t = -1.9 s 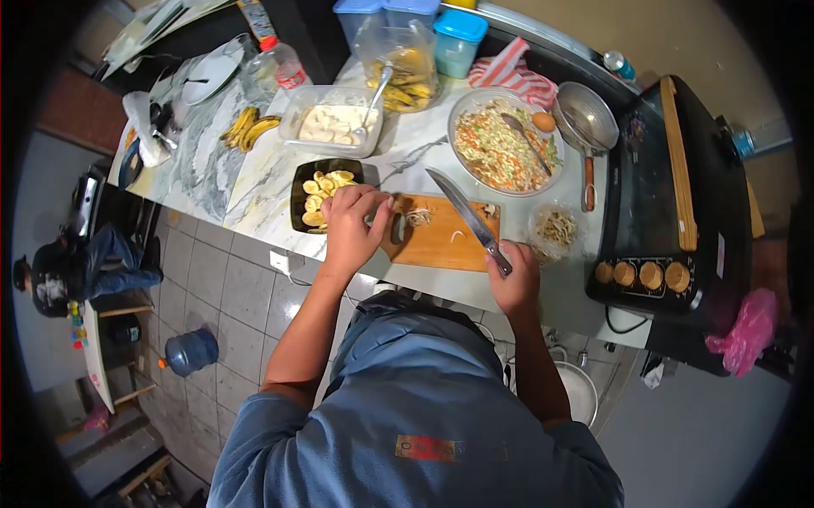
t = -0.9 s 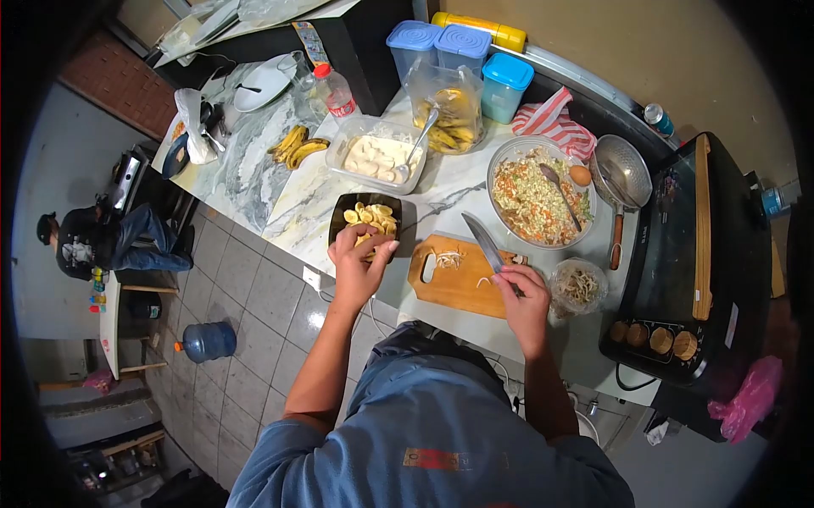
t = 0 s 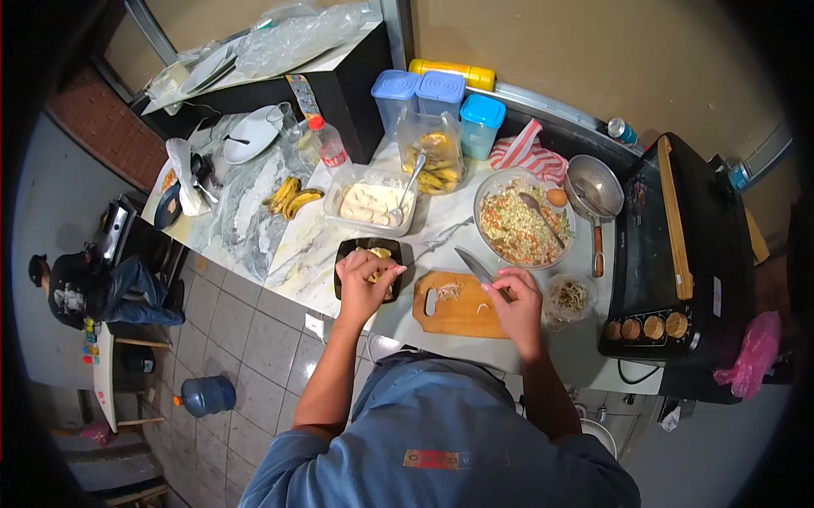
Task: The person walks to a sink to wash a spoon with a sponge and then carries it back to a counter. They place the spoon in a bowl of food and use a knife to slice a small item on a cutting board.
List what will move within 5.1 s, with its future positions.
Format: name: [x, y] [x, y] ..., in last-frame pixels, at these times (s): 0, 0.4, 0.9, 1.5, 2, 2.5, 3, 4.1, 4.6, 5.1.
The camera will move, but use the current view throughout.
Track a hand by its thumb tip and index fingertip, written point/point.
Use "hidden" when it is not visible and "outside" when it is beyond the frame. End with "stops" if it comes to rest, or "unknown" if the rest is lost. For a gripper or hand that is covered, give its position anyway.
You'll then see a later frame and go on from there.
kitchen knife: [481, 273] [482, 275] [490, 289] [500, 306] stops
round metal plate of chopped vegetables: [524, 220] [524, 220] [524, 220] [524, 220] [524, 220] [524, 220] [525, 221] [506, 219] stops
left hand: [399, 272]/[392, 267] [380, 252]/[378, 253] [415, 251]/[413, 248] [432, 243]/[424, 237] [455, 242]/[449, 235] [463, 237]/[458, 231] [477, 217]/[466, 216] [456, 213]/[446, 215] stops
right hand: [489, 288]/[497, 283] [482, 284]/[493, 265] [486, 302]/[496, 291] [586, 284]/[594, 280] [596, 245]/[606, 246] [595, 246]/[599, 248] [578, 246]/[580, 249] [556, 249]/[558, 248] [546, 249]/[555, 250] [582, 234]/[595, 231]

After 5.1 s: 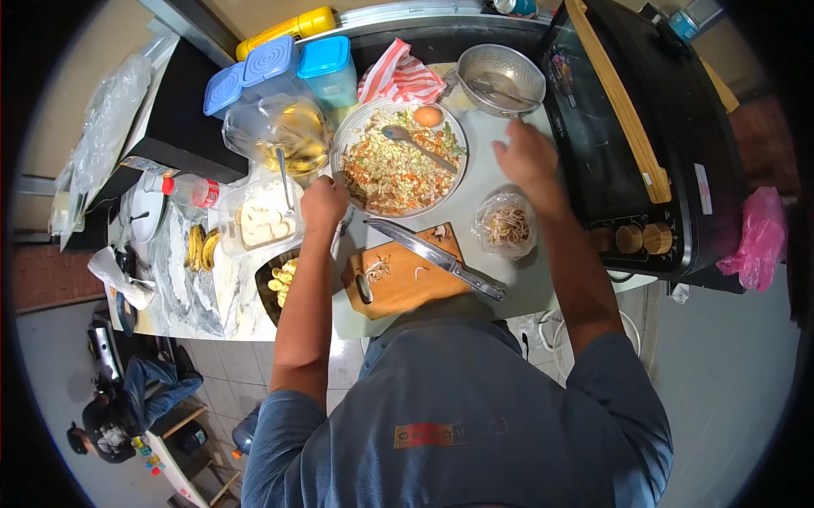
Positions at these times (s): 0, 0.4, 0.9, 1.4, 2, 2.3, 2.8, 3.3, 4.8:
kitchen knife: [436, 255] [436, 255] [436, 255] [436, 255] [436, 255] [436, 255] [436, 255] [436, 255] [459, 261]
metal strainer with wooden handle: [501, 80] [500, 82] [494, 99] stops
clear plastic bag of bean sprouts: [506, 224] [506, 224] [506, 224] [506, 224] [518, 243] [543, 260] [562, 269] [568, 265] [568, 265]
left hand: [340, 183]/[332, 186] [341, 189]/[330, 185] [347, 198]/[331, 193] [351, 210]/[338, 205] [376, 224]/[365, 215] [408, 229]/[400, 219] [444, 225]/[435, 214] [405, 225]/[398, 219] [374, 271]/[370, 269]
right hand: [494, 142]/[511, 131] [519, 156]/[531, 159] [521, 181]/[529, 179] [516, 254]/[537, 204] [556, 249]/[557, 235] [581, 277]/[585, 264] [575, 294]/[601, 275] [516, 287]/[533, 271] [478, 309]/[484, 318]

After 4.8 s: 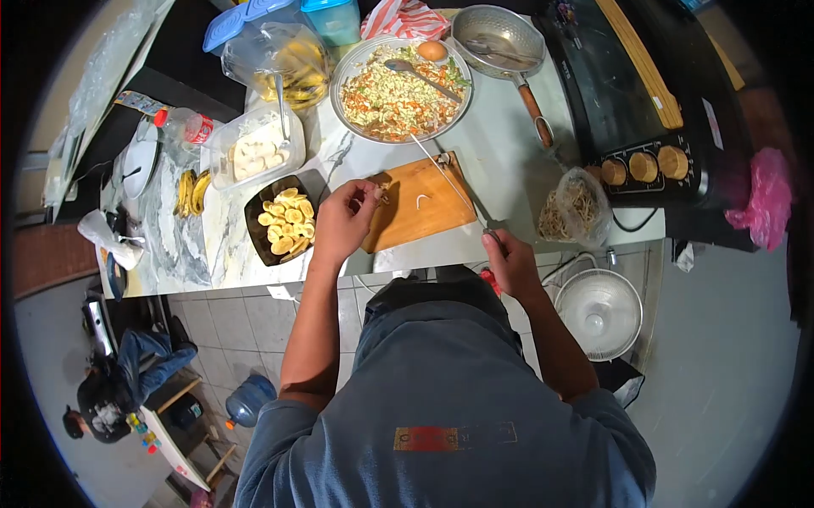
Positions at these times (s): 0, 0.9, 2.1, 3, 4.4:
kitchen knife: [463, 197] [477, 207] [456, 215] [455, 214] [491, 206]
left hand: [375, 193]/[371, 193] [416, 200]/[405, 198] [420, 200]/[414, 206] [421, 200]/[414, 206] [422, 195]/[412, 197]
right hand: [486, 239]/[491, 251] [500, 246]/[502, 260] [487, 253]/[497, 265] [487, 251]/[498, 261] [514, 242]/[519, 252]

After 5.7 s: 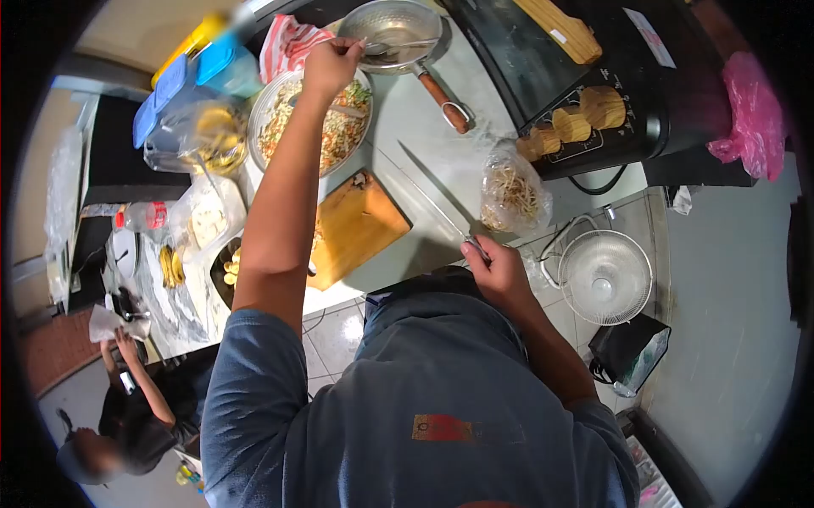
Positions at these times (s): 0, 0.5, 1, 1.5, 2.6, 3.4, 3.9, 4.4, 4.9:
kitchen knife: [441, 212] [443, 206] [437, 225] [459, 186] [460, 181] [403, 200] [384, 237] [402, 225] [395, 234]
metal strainer with wooden handle: [390, 36] [390, 35] [423, 59] [426, 60] [430, 93] [420, 109] stops
left hand: [364, 44]/[356, 48] [363, 59]/[341, 71] [379, 65]/[359, 71] [293, 101]/[295, 111] [320, 169]/[325, 141] [302, 227]/[298, 222] [300, 243]/[295, 238] [300, 239]/[293, 236] [295, 232]/[293, 215]
right hand: [467, 245]/[472, 251] [471, 237]/[479, 246] [469, 253]/[482, 264] [484, 239]/[487, 252] [483, 238]/[484, 255] [436, 242]/[436, 250] [422, 264]/[434, 274] [437, 262]/[446, 272] [428, 271]/[439, 278]

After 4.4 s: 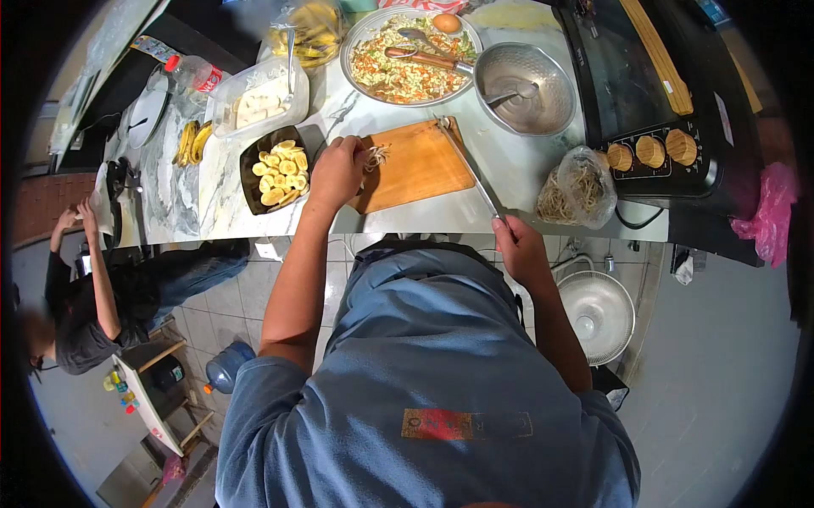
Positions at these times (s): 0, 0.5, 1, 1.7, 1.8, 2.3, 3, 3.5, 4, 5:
kitchen knife: [476, 178] [467, 183] [479, 188] [484, 190] [484, 190] [460, 192] [452, 189] [463, 192] [488, 186] [475, 195]
single bean sprout: hidden [374, 134] [411, 146] [424, 149] [423, 150] [424, 156] [419, 157] [419, 157] [436, 122] hidden
left hand: [364, 153]/[356, 148] [371, 139]/[372, 125] [410, 146]/[407, 145] [412, 153]/[421, 142] [415, 153]/[421, 143] [416, 159]/[409, 153] [413, 161]/[405, 159] [413, 159]/[405, 155] [425, 126]/[416, 123] [393, 90]/[387, 86]
right hand: [497, 223]/[498, 237] [486, 228]/[489, 241] [492, 236]/[491, 248] [495, 237]/[493, 248] [495, 236]/[495, 248] [480, 234]/[481, 247] [471, 230]/[472, 242] [481, 232]/[485, 229] [505, 229]/[507, 234] [492, 232]/[494, 230]

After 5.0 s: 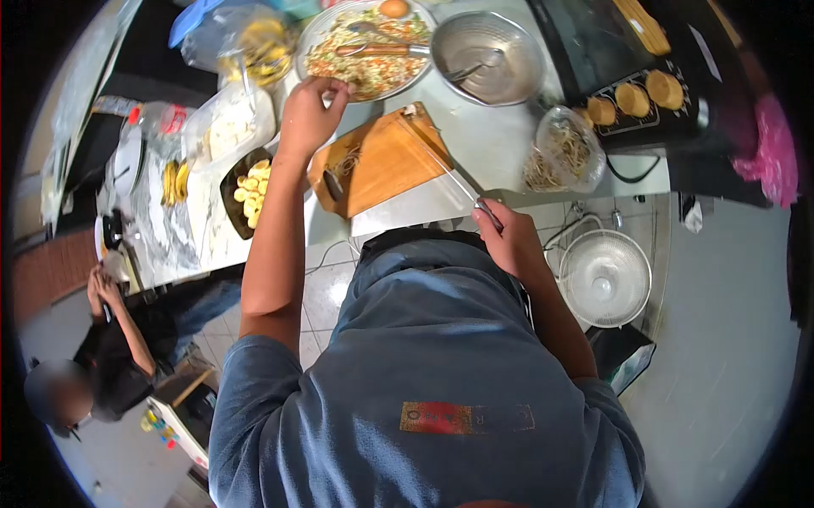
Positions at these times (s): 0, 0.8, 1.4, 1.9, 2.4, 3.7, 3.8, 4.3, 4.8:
kitchen knife: [454, 178] [443, 164] [449, 165] [460, 165] [448, 181] [445, 182] [445, 182] [445, 183] [475, 164]
single bean sprout: hidden [355, 150] [354, 138] [393, 158] [393, 157] [394, 157] [394, 158] [394, 158] [391, 151]
left hand: [347, 90]/[341, 87] [342, 147]/[335, 151] [353, 145]/[348, 141] [393, 161]/[384, 143] [389, 163]/[381, 151] [385, 159]/[381, 154] [386, 161]/[379, 153] [385, 161]/[381, 153] [381, 153]/[374, 146]
right hand: [477, 214]/[480, 210] [475, 201]/[477, 197] [480, 200]/[481, 196] [488, 206]/[486, 200] [481, 217]/[482, 220] [480, 216]/[488, 225] [480, 214]/[489, 224] [477, 218]/[481, 215] [504, 210]/[508, 204]

